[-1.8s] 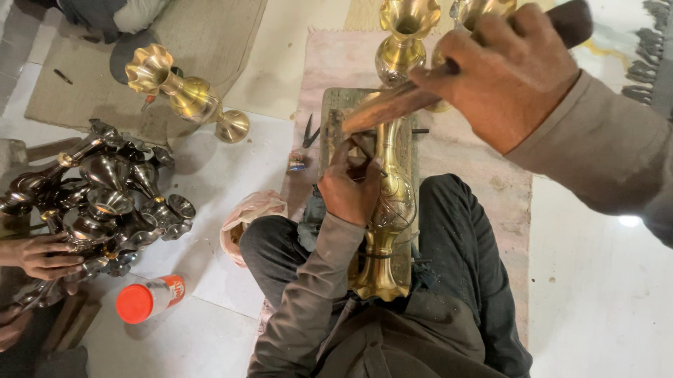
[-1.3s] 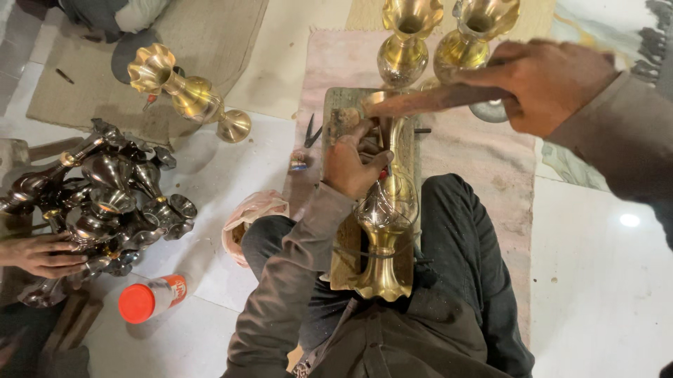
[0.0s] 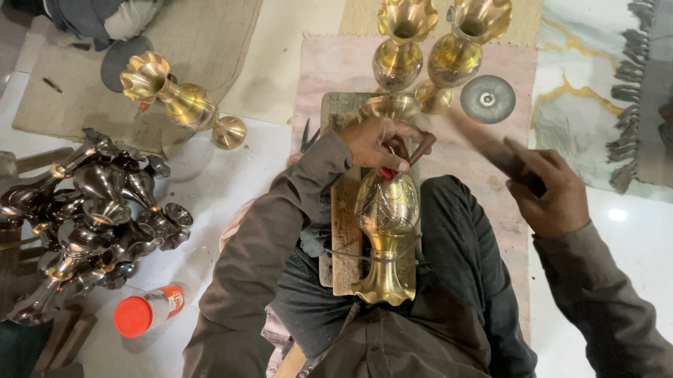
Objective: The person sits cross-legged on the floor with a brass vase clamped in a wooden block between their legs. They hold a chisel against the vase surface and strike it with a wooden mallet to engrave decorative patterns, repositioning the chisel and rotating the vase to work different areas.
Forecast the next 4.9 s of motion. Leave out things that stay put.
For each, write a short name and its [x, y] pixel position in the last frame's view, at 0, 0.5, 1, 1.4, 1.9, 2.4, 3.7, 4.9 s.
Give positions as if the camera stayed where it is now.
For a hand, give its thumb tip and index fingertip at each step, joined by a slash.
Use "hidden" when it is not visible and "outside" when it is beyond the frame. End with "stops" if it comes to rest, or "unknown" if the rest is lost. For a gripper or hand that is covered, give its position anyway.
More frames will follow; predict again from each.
wooden mallet stick: [496, 153] [495, 156] [514, 135] [507, 133] [503, 109] [474, 135] [483, 105] [456, 113]
small chisel with red band: [416, 154] [417, 155] [417, 156] [413, 154] [407, 151] [403, 149] [404, 141] [397, 141]
left hand: [405, 170]/[428, 146] [408, 171]/[431, 145] [406, 174]/[430, 151] [406, 174]/[425, 145] [399, 170]/[409, 132] [397, 166]/[401, 129] [400, 159]/[405, 117] [395, 159]/[391, 117]
right hand: [509, 185]/[517, 144] [502, 188]/[513, 147] [511, 188]/[516, 147] [510, 178]/[521, 136] [508, 162]/[517, 114] [507, 156]/[495, 114] [501, 154]/[494, 113] [495, 132]/[480, 94]

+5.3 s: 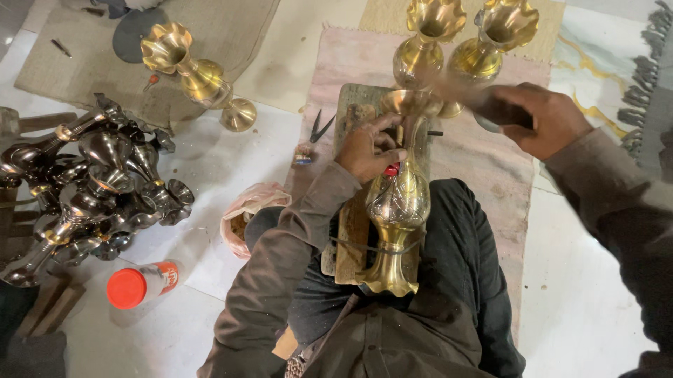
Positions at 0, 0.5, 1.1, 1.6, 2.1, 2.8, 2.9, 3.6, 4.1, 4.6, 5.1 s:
wooden mallet stick: [482, 101] [460, 108] [473, 75] [468, 103] [485, 205] [553, 245] [563, 253] [497, 283] [528, 225] [525, 183] [467, 176]
small chisel with red band: [407, 138] [404, 139] [400, 140] [383, 143] [290, 174] [308, 166] [309, 163] [302, 169] [301, 169] [285, 179] [288, 175]
left hand: [403, 156]/[401, 117] [404, 158]/[393, 120] [399, 157]/[388, 121] [387, 150]/[377, 126] [302, 177]/[290, 170] [318, 167]/[300, 152] [318, 167]/[302, 151] [312, 172]/[294, 158] [312, 174]/[297, 163] [293, 180]/[280, 171] [295, 176]/[282, 168]
right hand: [508, 131]/[486, 92] [506, 124]/[483, 87] [507, 118]/[486, 84] [506, 137]/[492, 100] [476, 237]/[495, 216] [535, 255]/[546, 267] [542, 259]/[549, 273] [563, 290]/[573, 298] [516, 253]/[532, 246] [554, 196]/[569, 181] [459, 182]/[480, 168]

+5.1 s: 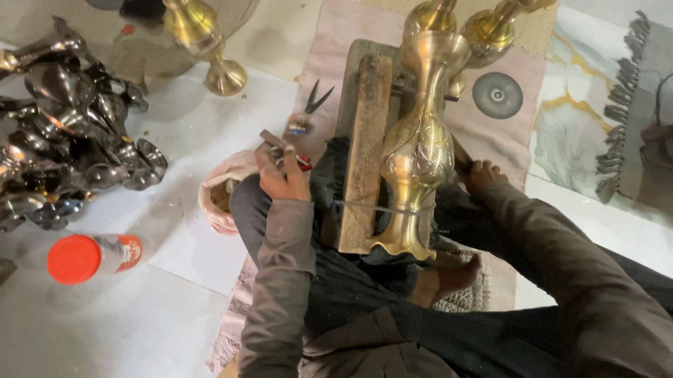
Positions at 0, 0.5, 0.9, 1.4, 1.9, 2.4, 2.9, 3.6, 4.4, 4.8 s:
wooden mallet stick: [464, 162] [477, 173] stops
small chisel with red band: [280, 145] [282, 140] [283, 150] [277, 155] [269, 167] [275, 177] [368, 56] [365, 70] [357, 196] [337, 192]
engraved brass vase: [419, 151] [419, 151] [419, 151] [419, 151] [419, 151] [419, 151] [416, 152] [416, 169] stops
left hand: [288, 146]/[273, 138] [291, 142]/[278, 137] [293, 153]/[282, 149] [288, 160]/[276, 156] [278, 170]/[264, 161] [276, 167]/[277, 163] [377, 55]/[370, 43] [373, 75]/[370, 67] [384, 220]/[372, 188] [346, 209]/[340, 188]
right hand: [453, 170]/[473, 158] [426, 239]/[445, 219] [417, 306]/[443, 288] [412, 318]/[430, 287] [376, 312]/[390, 287] [368, 321]/[380, 313] [396, 244]/[396, 220] [404, 294]/[407, 257] [432, 103]/[420, 100] [416, 85]/[423, 92]

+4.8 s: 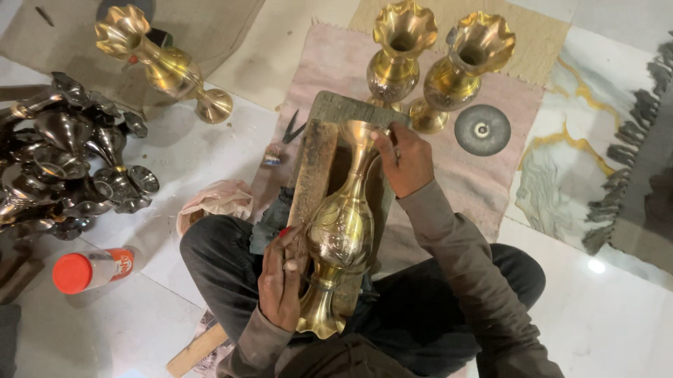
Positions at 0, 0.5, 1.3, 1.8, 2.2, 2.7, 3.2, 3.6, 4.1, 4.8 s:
wooden mallet stick: [446, 213] [446, 213] [446, 213] [446, 213] [446, 213] [446, 213] [437, 204] [432, 198] [431, 184] [458, 144]
small chisel with red band: [287, 234] [288, 255] [293, 253] [289, 260] [295, 258] [287, 263] [284, 260] [301, 208] [335, 172] [329, 166]
left hand: [290, 254]/[294, 228] [286, 274]/[290, 245] [281, 258]/[294, 234] [274, 259]/[288, 236] [283, 266]/[296, 245] [275, 256]/[290, 249] [270, 253]/[282, 243] [301, 194]/[307, 190] [344, 184]/[336, 158] [336, 182]/[320, 148]
right hand: [374, 133]/[387, 135] [399, 136]/[393, 148] [377, 140]/[391, 144] [386, 149]/[388, 135] [392, 144]/[391, 151] [375, 136]/[388, 136] [401, 145]/[401, 123] [428, 241]/[444, 224] [431, 203]/[450, 197] [483, 181]/[490, 139]

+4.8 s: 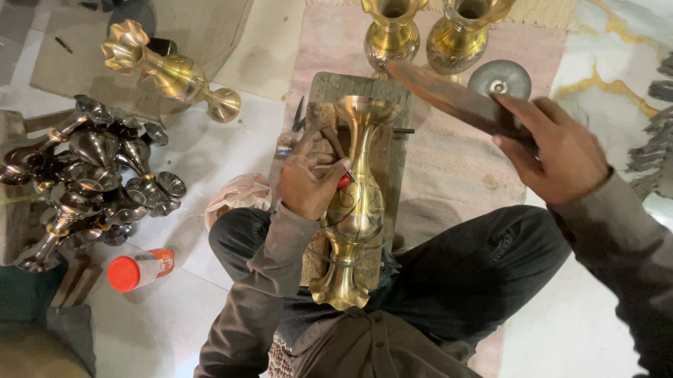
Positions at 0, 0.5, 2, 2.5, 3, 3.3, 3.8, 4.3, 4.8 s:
wooden mallet stick: [465, 107] [391, 75] [378, 83] [380, 80] [393, 92] [400, 88] [403, 86] [402, 106] [421, 80]
small chisel with red band: [338, 149] [334, 146] [336, 143] [339, 141] [344, 142] [349, 143] [346, 142] [351, 141] [356, 143]
left hand: [346, 164]/[326, 132] [343, 159]/[318, 124] [343, 158]/[327, 125] [346, 157]/[326, 123] [347, 159]/[330, 126] [355, 160]/[338, 121] [350, 160]/[332, 117] [355, 160]/[338, 122] [358, 160]/[346, 117]
right hand: [499, 143]/[502, 97] [439, 93]/[410, 57] [433, 86]/[390, 65] [439, 92]/[394, 66] [457, 92]/[414, 58] [451, 100]/[415, 68] [448, 108]/[418, 69] [462, 112]/[423, 84] [459, 118]/[443, 69]

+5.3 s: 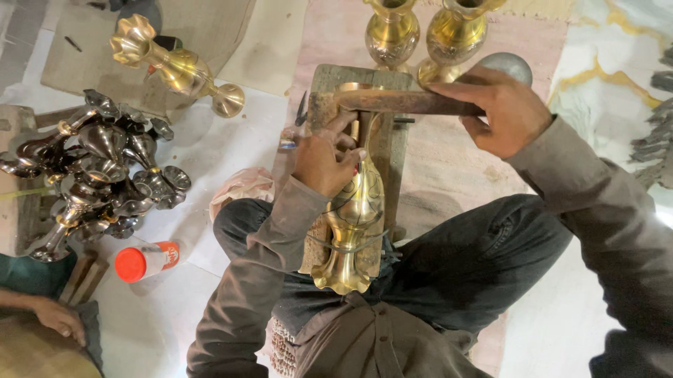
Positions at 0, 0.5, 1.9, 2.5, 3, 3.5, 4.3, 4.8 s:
wooden mallet stick: [415, 103] [433, 102] [448, 125] [464, 114] [478, 117] [476, 121] [462, 152] [489, 144]
small chisel with red band: [364, 134] [364, 135] [377, 139] [380, 142] [382, 145] [386, 145] [390, 151] [390, 153]
left hand: [361, 154]/[354, 113] [362, 154]/[357, 112] [370, 159]/[373, 117] [372, 163]/[379, 121] [376, 165]/[387, 120] [379, 164]/[390, 121] [377, 170]/[395, 132] [377, 173]/[397, 130]
right hand: [464, 118]/[432, 80] [469, 132]/[449, 91] [474, 156]/[473, 112] [478, 167]/[475, 124] [482, 170]/[497, 120] [482, 177]/[484, 134] [485, 187]/[485, 143] [491, 188]/[497, 146]

